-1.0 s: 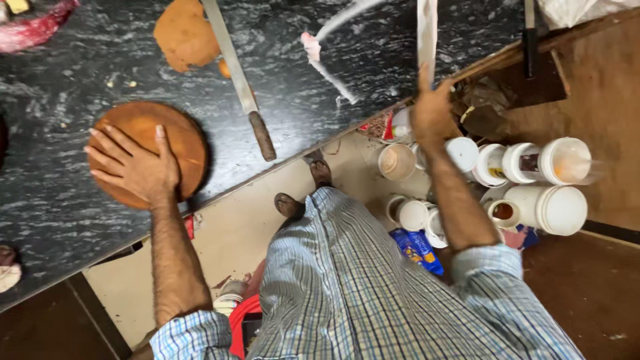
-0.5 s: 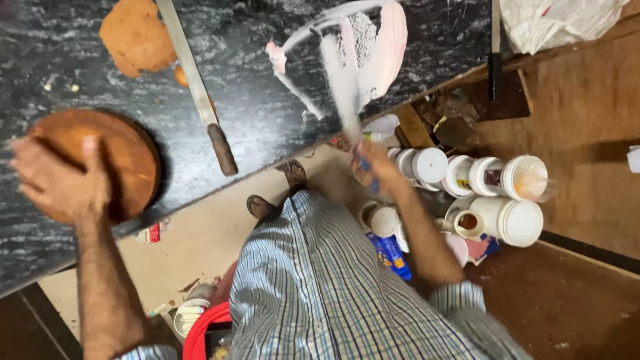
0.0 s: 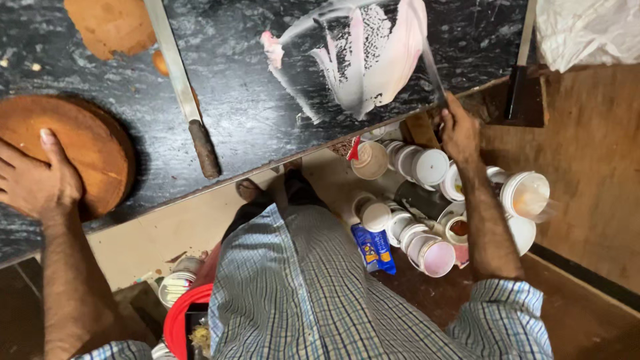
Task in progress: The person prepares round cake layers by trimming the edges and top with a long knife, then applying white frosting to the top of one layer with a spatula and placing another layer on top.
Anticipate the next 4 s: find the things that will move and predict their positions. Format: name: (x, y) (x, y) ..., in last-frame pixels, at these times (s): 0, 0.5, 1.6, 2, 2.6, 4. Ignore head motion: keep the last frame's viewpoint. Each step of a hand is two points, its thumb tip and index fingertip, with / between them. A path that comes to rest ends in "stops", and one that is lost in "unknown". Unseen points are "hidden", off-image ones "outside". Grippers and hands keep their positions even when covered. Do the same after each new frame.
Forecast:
metal icing spatula with blue handle: (435, 80) (315, 158) (185, 147) (145, 125) (135, 167) (116, 113)
left hand: (52, 137)/outside (83, 132)/(8, 127) (141, 189)/(22, 186) (131, 192)/(21, 188) (120, 195)/(12, 197) (19, 214)/(25, 187)
right hand: (442, 110)/(442, 90) (325, 188)/(325, 165) (204, 177)/(198, 150) (165, 149)/(148, 127) (168, 186)/(150, 168) (140, 136)/(125, 114)

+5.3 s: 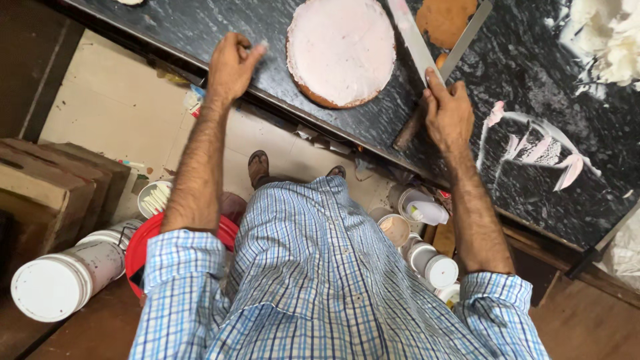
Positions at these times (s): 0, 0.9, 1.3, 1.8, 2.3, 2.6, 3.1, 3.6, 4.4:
metal icing spatula with blue handle: (425, 65) (415, 87) (372, 134) (364, 114) (345, 104) (417, 93) (349, 137) (453, 168) (382, 46)
left hand: (261, 46)/(242, 42) (268, 104)/(253, 49) (268, 106)/(251, 51) (270, 106)/(251, 50) (269, 108)/(253, 54) (268, 106)/(252, 52) (268, 105)/(251, 50) (271, 105)/(256, 54) (285, 107)/(280, 78)
right hand: (427, 92)/(429, 71) (414, 106)/(405, 82) (386, 155)/(378, 136) (373, 145)/(372, 121) (359, 124)/(350, 105) (411, 111)/(407, 91) (364, 163)/(360, 141) (434, 194)/(455, 170) (400, 43)/(389, 36)

